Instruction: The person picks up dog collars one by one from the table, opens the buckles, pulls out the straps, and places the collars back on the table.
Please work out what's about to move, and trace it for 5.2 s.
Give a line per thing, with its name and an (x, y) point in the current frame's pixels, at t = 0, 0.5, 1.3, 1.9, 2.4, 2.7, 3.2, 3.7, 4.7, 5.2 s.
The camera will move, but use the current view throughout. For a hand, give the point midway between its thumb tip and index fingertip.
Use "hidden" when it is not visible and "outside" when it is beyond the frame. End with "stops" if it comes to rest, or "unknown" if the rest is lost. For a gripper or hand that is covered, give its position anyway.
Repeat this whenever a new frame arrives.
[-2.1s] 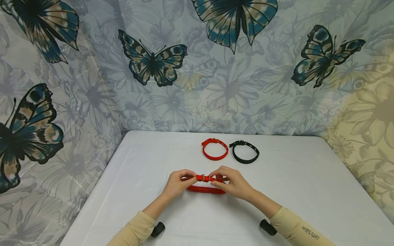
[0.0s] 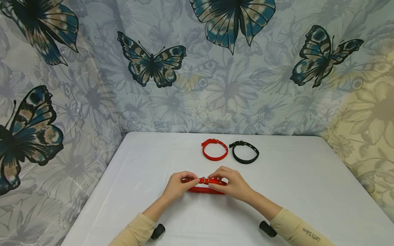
left hand: (203, 181) (204, 182) (204, 183) (203, 182) (203, 182) (202, 181) (202, 182) (198, 180) (184, 174) (178, 173)
right hand: (214, 184) (214, 185) (215, 186) (216, 186) (217, 186) (219, 185) (222, 186) (228, 185) (250, 179) (259, 177)

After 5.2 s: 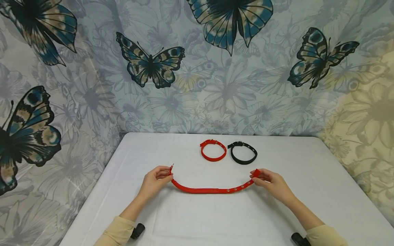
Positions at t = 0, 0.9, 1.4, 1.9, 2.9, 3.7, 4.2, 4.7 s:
narrow red dog collar: (212, 191) (216, 179) (215, 176) stops
left hand: (177, 174) (180, 168) (180, 166) (180, 166) (178, 163) (187, 162) (201, 158) (205, 156)
right hand: (258, 178) (268, 168) (264, 164) (263, 167) (260, 163) (249, 164) (237, 159) (234, 156)

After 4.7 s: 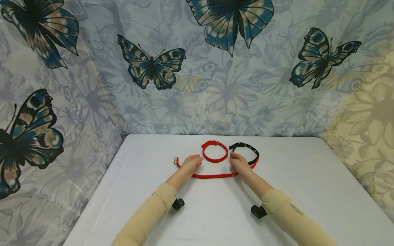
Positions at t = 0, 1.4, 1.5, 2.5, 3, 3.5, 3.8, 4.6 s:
wide red dog collar: (215, 161) (215, 162) (215, 162) (212, 186) (211, 193) stops
left hand: (207, 157) (210, 154) (210, 155) (206, 180) (207, 188) stops
right hand: (235, 157) (231, 153) (231, 153) (227, 179) (227, 188) (229, 183) (231, 182) (231, 188)

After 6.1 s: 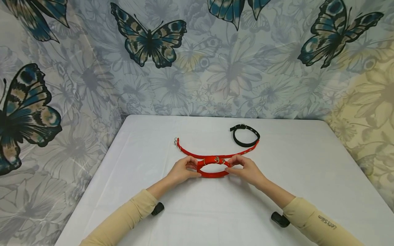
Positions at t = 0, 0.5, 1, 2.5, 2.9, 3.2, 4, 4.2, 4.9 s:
left hand: (205, 171) (206, 166) (205, 167) (208, 164) (208, 165) (209, 165) (211, 165) stops

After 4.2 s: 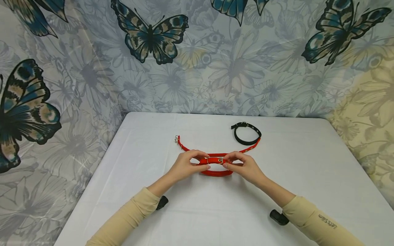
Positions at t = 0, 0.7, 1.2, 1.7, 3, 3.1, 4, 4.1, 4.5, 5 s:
right hand: (229, 163) (229, 162) (220, 163) (220, 164) (220, 163) (220, 163) (218, 163) (219, 162) (219, 161) (223, 162)

